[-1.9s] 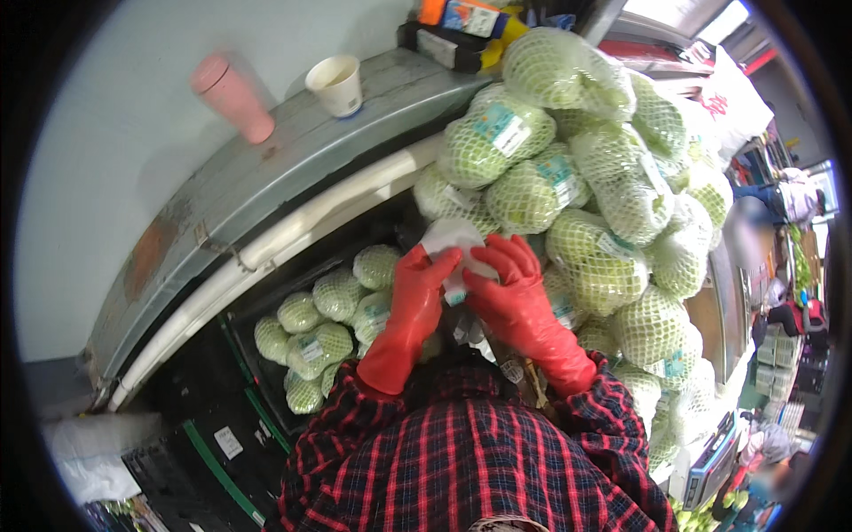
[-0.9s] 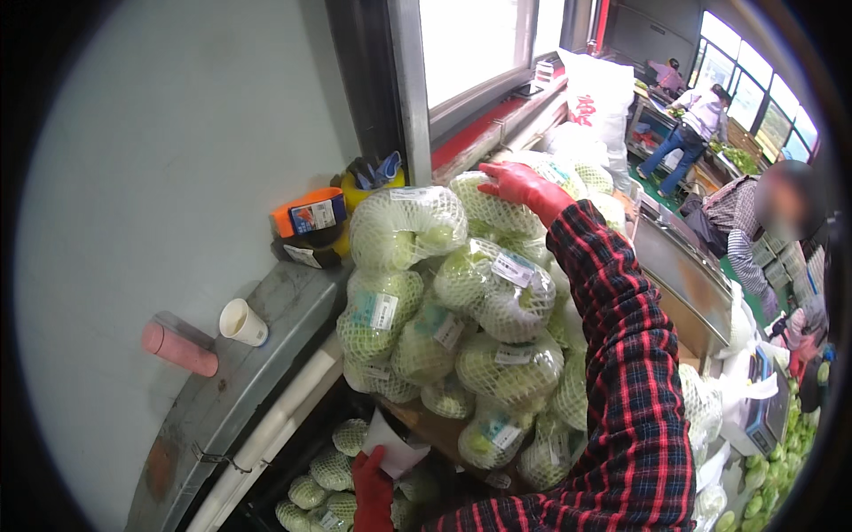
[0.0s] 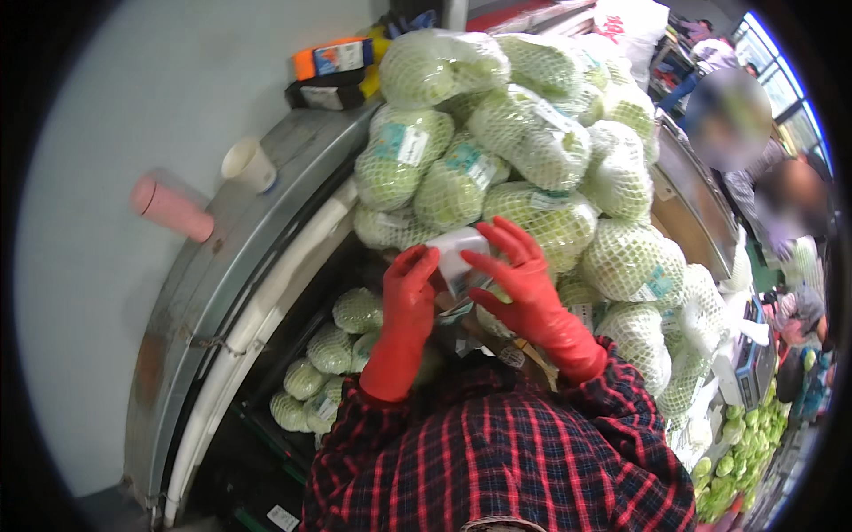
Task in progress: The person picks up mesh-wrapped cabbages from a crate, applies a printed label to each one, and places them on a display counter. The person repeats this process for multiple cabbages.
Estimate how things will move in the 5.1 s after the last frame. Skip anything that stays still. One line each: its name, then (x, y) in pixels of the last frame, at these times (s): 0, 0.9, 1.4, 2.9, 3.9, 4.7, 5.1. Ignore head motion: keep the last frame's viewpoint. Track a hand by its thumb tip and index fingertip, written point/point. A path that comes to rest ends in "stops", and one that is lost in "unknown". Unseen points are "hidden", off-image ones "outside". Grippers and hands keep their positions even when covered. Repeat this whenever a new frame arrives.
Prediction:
strip of labels on white backing paper: (459, 257) (420, 283) (449, 278) (406, 297) (435, 204) (423, 186) hidden
teal and white printed label: hidden hidden hidden hidden hidden (647, 43) (609, 75)
left hand: (428, 254)/(432, 252) (388, 271)/(395, 264) (403, 250)/(423, 238) (395, 285)/(397, 281) (440, 202)/(436, 194) (423, 167)/(412, 162) (415, 190)/(395, 181)
right hand: (483, 287)/(472, 251) (629, 163)/(658, 148) (517, 297)/(508, 242) (637, 123)/(652, 110) (485, 245)/(461, 210) (663, 53)/(660, 48) (624, 77)/(621, 72)

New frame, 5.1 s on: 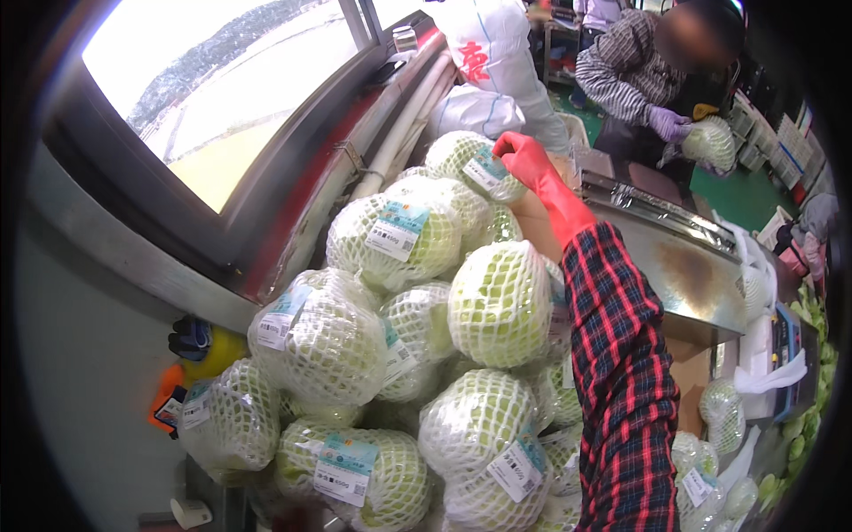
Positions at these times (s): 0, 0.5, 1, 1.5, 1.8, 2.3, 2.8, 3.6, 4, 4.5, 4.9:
teal and white printed label: (486, 168) (490, 157) (484, 154) (509, 94) (579, 122) (726, 229) outside outside outside outside outside
left hand: (302, 505)/(287, 491) (303, 510)/(289, 500) (304, 512)/(290, 501) (302, 513)/(287, 501) (298, 483)/(287, 472) (296, 503)/(293, 485) outside outside outside outside (290, 511)/(288, 509)
right hand: (509, 155)/(501, 149) (504, 164)/(498, 133) (509, 153)/(489, 130) (534, 103)/(533, 100) (489, 123)/(487, 117) (747, 226)/(735, 209) outside/(732, 529) outside outside outside outside

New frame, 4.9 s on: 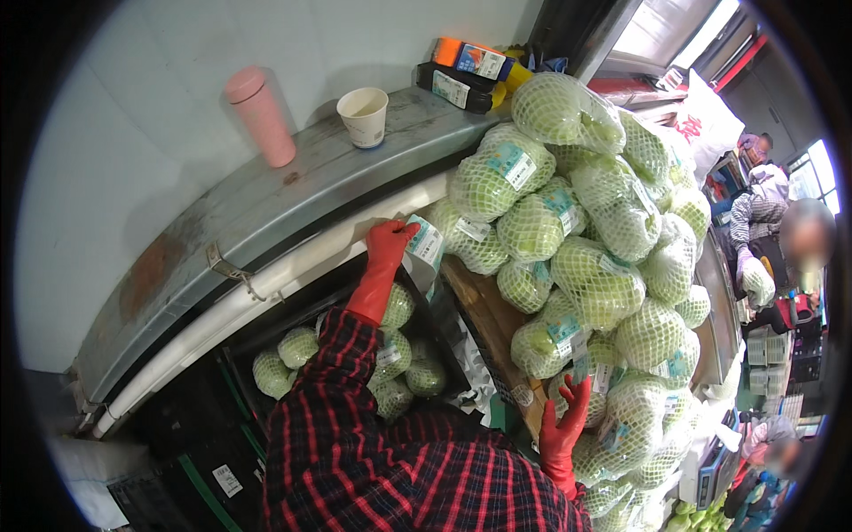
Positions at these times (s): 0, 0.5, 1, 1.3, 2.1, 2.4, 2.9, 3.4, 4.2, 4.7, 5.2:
teal and white printed label: (579, 356) (584, 346) (753, 280) (721, 188) (728, 191) (723, 189) (715, 185) hidden hidden hidden hidden
mesh-wrapped cabbage pack: (567, 114) (567, 114) (567, 114) (567, 114) (567, 114) (567, 114) (586, 115) (422, 93) (286, 424) (515, 215) (617, 155)
mesh-wrapped cabbage pack: hidden (764, 211) (764, 211) (764, 211) (727, 206) (715, 181) (706, 182) (741, 202) (372, 385) (739, 317) (705, 211)
left hand: (418, 226)/(405, 226) (390, 210)/(386, 215) (398, 302)/(399, 301) (443, 329)/(440, 322) (702, 205)/(704, 181) (693, 213)/(704, 182) (568, 144)/(584, 90) (333, 113)/(368, 103) (273, 442)/(274, 419) (477, 272)/(463, 195) (589, 195)/(608, 136)
right hand: (549, 405)/(585, 376) (550, 405)/(580, 376) (753, 305)/(753, 290) (713, 194)/(715, 191) (728, 227)/(720, 224) (719, 169)/(730, 154) (690, 208)/(716, 184) (731, 222)/(739, 206) (436, 371)/(427, 357) (720, 366)/(751, 334) (704, 241)/(725, 220)

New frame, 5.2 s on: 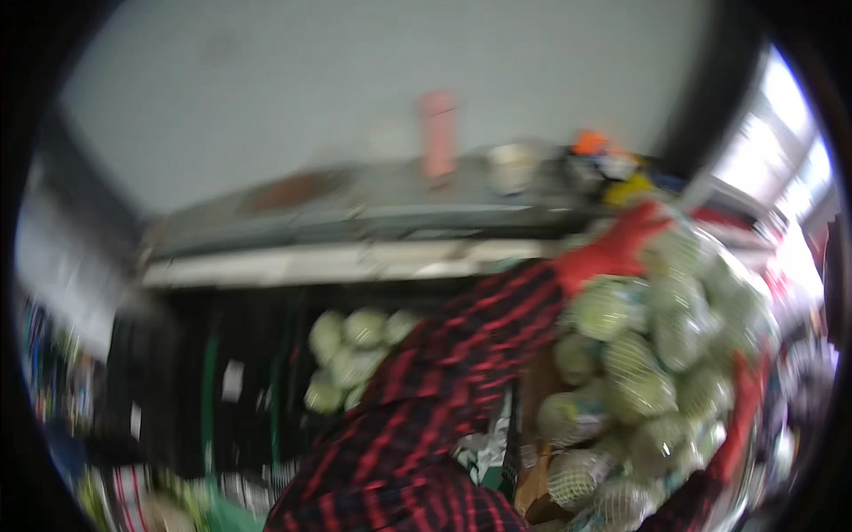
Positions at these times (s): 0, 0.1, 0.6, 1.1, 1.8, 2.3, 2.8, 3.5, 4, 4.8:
mesh-wrapped cabbage pack: (676, 246) (668, 244) (661, 230) stops
mesh-wrapped cabbage pack: (745, 319) (752, 339) hidden hidden hidden hidden hidden hidden hidden hidden
open black crate of cabbages: (359, 356) (359, 356) (359, 356) (372, 358) (398, 364) (384, 362) (384, 362) (384, 362) (384, 362) hidden
folded black plastic crate: (146, 392) (146, 392) (146, 392) (146, 392) (146, 392) (146, 392) (146, 425) (285, 424) (375, 389) (389, 367)
left hand: (643, 272)/(667, 222) (639, 280)/(652, 229) (371, 428)/(368, 412) (317, 387)/(305, 377) (311, 371)/(315, 372) (206, 430)/(167, 402) (184, 434)/(140, 416) (190, 483)/(191, 488) (279, 421)/(274, 423) (301, 408)/(299, 405)
right hand: (739, 352)/(763, 333) (757, 368)/(777, 351) (523, 414)/(514, 379) (483, 411)/(487, 394) (528, 376)/(531, 378) (505, 360)/(516, 353) (438, 391)/(442, 372) (408, 426)/(413, 417) (498, 411)/(513, 409) (504, 390)/(514, 389)

